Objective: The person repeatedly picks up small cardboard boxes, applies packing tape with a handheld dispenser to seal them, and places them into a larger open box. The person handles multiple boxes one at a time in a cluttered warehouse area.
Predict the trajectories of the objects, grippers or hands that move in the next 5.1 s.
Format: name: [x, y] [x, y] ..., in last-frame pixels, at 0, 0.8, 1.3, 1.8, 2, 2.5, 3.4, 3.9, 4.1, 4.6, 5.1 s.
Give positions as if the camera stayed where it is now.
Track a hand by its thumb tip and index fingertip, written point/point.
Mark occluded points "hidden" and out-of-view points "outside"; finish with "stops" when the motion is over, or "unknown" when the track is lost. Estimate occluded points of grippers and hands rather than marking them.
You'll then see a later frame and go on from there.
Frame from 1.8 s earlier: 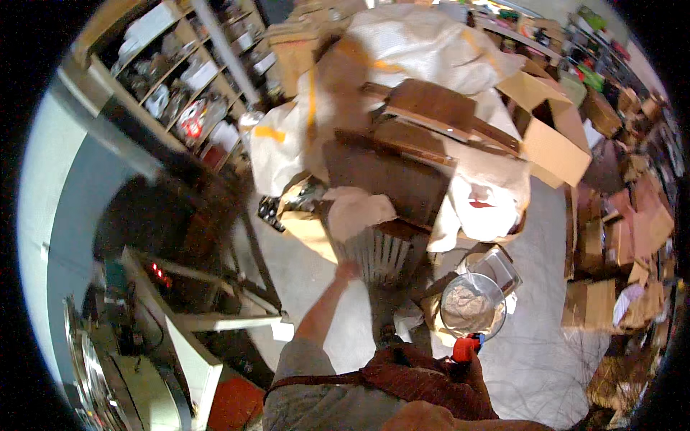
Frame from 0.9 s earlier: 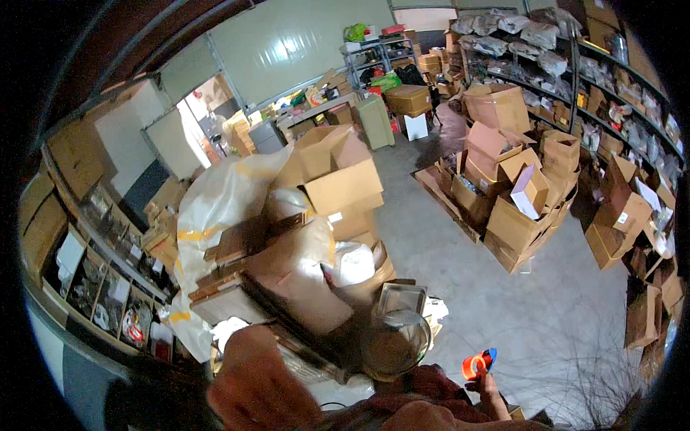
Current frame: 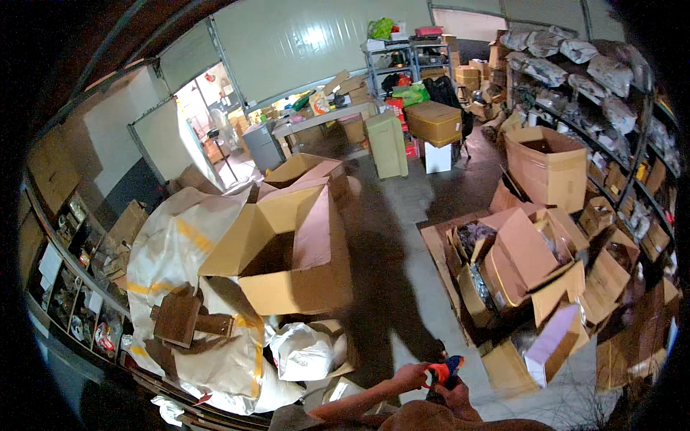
orange and blue tape dispenser: [443, 373] [397, 221] [396, 159] [335, 136] [318, 137] [298, 124] [306, 125] [299, 125] [294, 118] [289, 115] [296, 125]
left hand: [435, 377]/[434, 366] [389, 225]/[393, 231] [390, 165]/[389, 165] [346, 175]/[345, 180] [336, 172]/[336, 175] [292, 139]/[294, 139] [291, 115]/[291, 115] [290, 111]/[289, 112] [285, 109]/[286, 111] [282, 106]/[287, 108] [293, 119]/[297, 120]
right hand: [440, 384]/[449, 374] [405, 220]/[410, 227] [396, 157]/[397, 159] [338, 136]/[338, 137] [321, 136]/[322, 139] [298, 124]/[298, 126] [299, 128]/[306, 127] [294, 126]/[300, 127] [289, 120]/[294, 120] [285, 116]/[291, 114] [290, 126]/[302, 125]

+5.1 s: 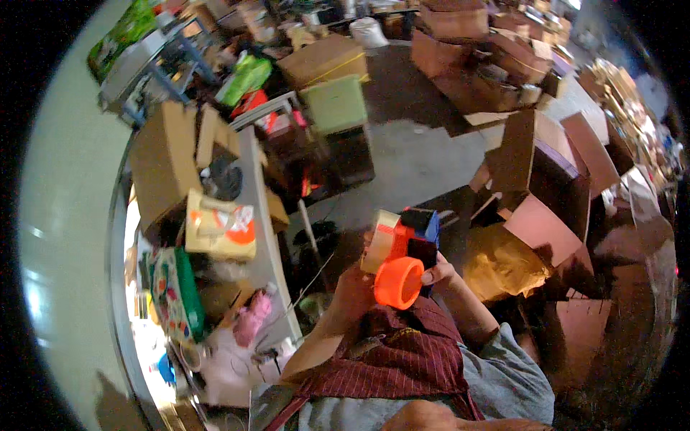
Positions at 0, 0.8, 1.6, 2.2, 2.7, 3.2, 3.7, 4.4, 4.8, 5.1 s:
orange and blue tape dispenser: [408, 259] [412, 128] [493, 68] [506, 66] [546, 85] [576, 79] [594, 90] [611, 94] [615, 92] [619, 95]
roll of clear packing tape: [379, 241] [401, 116] [478, 61] [501, 61] [542, 75] [571, 74] [590, 84] [607, 88] [611, 86] [615, 89]
left hand: [378, 277]/[379, 260] [390, 108]/[391, 109] [460, 43]/[462, 41] [496, 59]/[503, 61] [542, 70]/[545, 71] [573, 74]/[572, 77] [592, 83]/[592, 86] [608, 86]/[607, 88] [611, 85]/[611, 87] [616, 88]/[615, 89]
right hand: [419, 279]/[397, 237] [422, 137]/[411, 126] [494, 68]/[484, 65] [510, 65]/[504, 69] [549, 85]/[542, 86] [578, 80]/[575, 79] [595, 89]/[591, 90] [613, 94]/[607, 92] [618, 92]/[613, 91] [620, 96]/[616, 93]

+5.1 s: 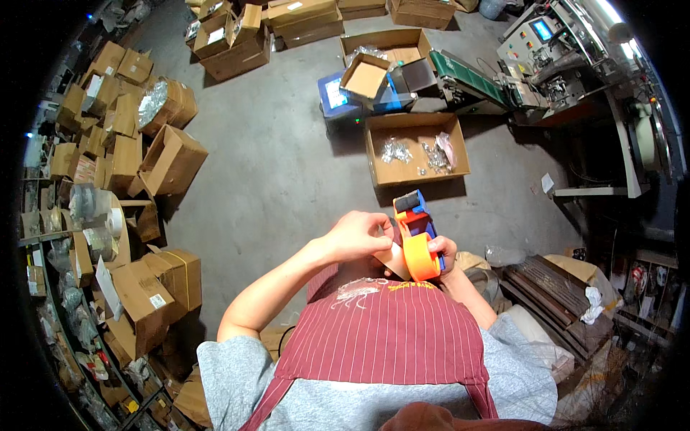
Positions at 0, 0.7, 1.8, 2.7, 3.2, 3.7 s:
orange and blue tape dispenser: [417, 235] [438, 207] [432, 196] [427, 208] [438, 203] [424, 185]
roll of clear packing tape: [392, 259] [415, 229] [409, 217] [404, 213] [398, 219] [380, 235]
left hand: [389, 244]/[384, 240] [418, 209]/[410, 205] [404, 191]/[392, 190] [400, 199]/[391, 202] [369, 216]/[369, 222] [340, 240]/[334, 244]
right hand: [432, 245]/[400, 242] [449, 216]/[421, 218] [443, 205]/[412, 199] [437, 221]/[411, 207] [434, 219]/[410, 209] [423, 198]/[434, 195]

